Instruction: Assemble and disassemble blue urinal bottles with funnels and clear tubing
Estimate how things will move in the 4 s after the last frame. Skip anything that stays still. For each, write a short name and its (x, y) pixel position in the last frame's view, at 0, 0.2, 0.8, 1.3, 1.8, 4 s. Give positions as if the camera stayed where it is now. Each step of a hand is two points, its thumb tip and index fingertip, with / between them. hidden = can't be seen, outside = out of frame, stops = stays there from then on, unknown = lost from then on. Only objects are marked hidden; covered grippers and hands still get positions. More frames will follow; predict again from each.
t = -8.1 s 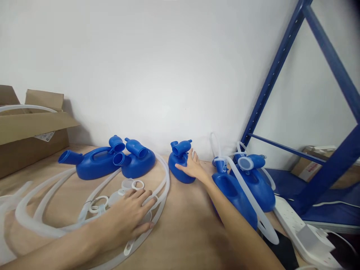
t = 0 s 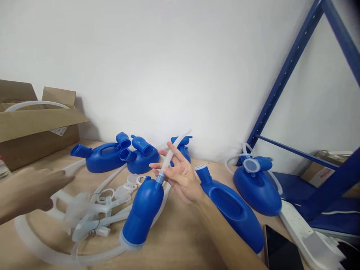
blue funnel: (143, 211) (140, 197) (132, 182) (125, 180) (135, 176) (126, 175)
clear plastic tube: (172, 151) (177, 151) (178, 144) (169, 140) (172, 145) (159, 192)
clear cap with strap: (130, 243) (122, 223) (106, 207) (98, 200) hidden (111, 186)
right hand: (162, 168)/(167, 142) (166, 160)/(178, 137) (166, 161)/(176, 159) (154, 159)/(166, 154) (170, 141)/(172, 145) (143, 234)/(137, 212)

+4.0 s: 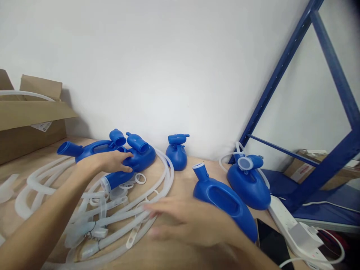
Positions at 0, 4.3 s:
blue urinal bottle with funnel: (249, 184) (245, 192)
clear cap with strap: (105, 186) (110, 175)
clear cap with strap: (245, 164) (236, 165)
left hand: (132, 167)/(132, 157) (124, 173)/(119, 163)
right hand: (146, 237)/(137, 213) (225, 172)/(223, 170)

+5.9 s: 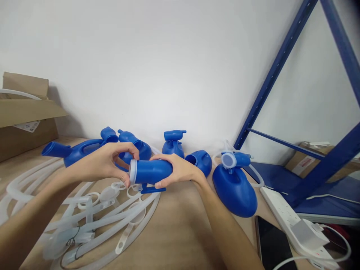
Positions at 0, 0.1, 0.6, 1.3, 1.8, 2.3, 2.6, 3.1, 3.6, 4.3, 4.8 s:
blue urinal bottle: (200, 163) (200, 163) (200, 163) (200, 163) (200, 163) (200, 163) (200, 163) (200, 163) (205, 169) (205, 161) (211, 157)
blue funnel: (152, 172) (154, 172) (152, 157) (157, 164) (152, 159) (152, 164) (182, 143) (199, 138) (199, 145) (205, 143) (205, 143)
clear cap with strap: (133, 172) (134, 172) (125, 158) (128, 179) (132, 186) (133, 192) (123, 182) (127, 183) (132, 185) stops
white plastic ring: hidden hidden (137, 151) (128, 160) hidden hidden hidden hidden hidden hidden hidden
left hand: (135, 182)/(137, 161) (137, 181)/(134, 161) (142, 165)/(141, 152) (133, 170)/(120, 170) (144, 169)/(144, 168) (135, 173)/(133, 179) (130, 163)/(128, 166) (168, 181)/(175, 164) (195, 168)/(199, 159) (191, 159)/(195, 150) (221, 162)/(218, 147)
right hand: (153, 189)/(147, 163) (155, 187)/(148, 163) (148, 170)/(151, 148) (157, 177)/(152, 154) (150, 176)/(149, 150) (153, 180)/(147, 151) (179, 156)/(182, 135) (196, 143)/(205, 132) (199, 151)/(202, 138) (231, 157)/(240, 139) (228, 171)/(236, 153)

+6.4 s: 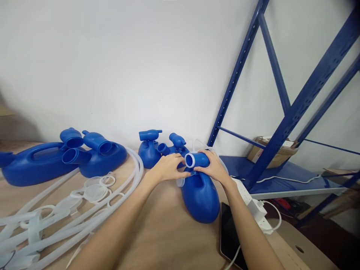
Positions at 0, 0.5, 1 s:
white plastic ring: (190, 160) (187, 161) (103, 168)
left hand: (189, 172)/(184, 166) (186, 169)/(183, 170) (118, 161)/(106, 163)

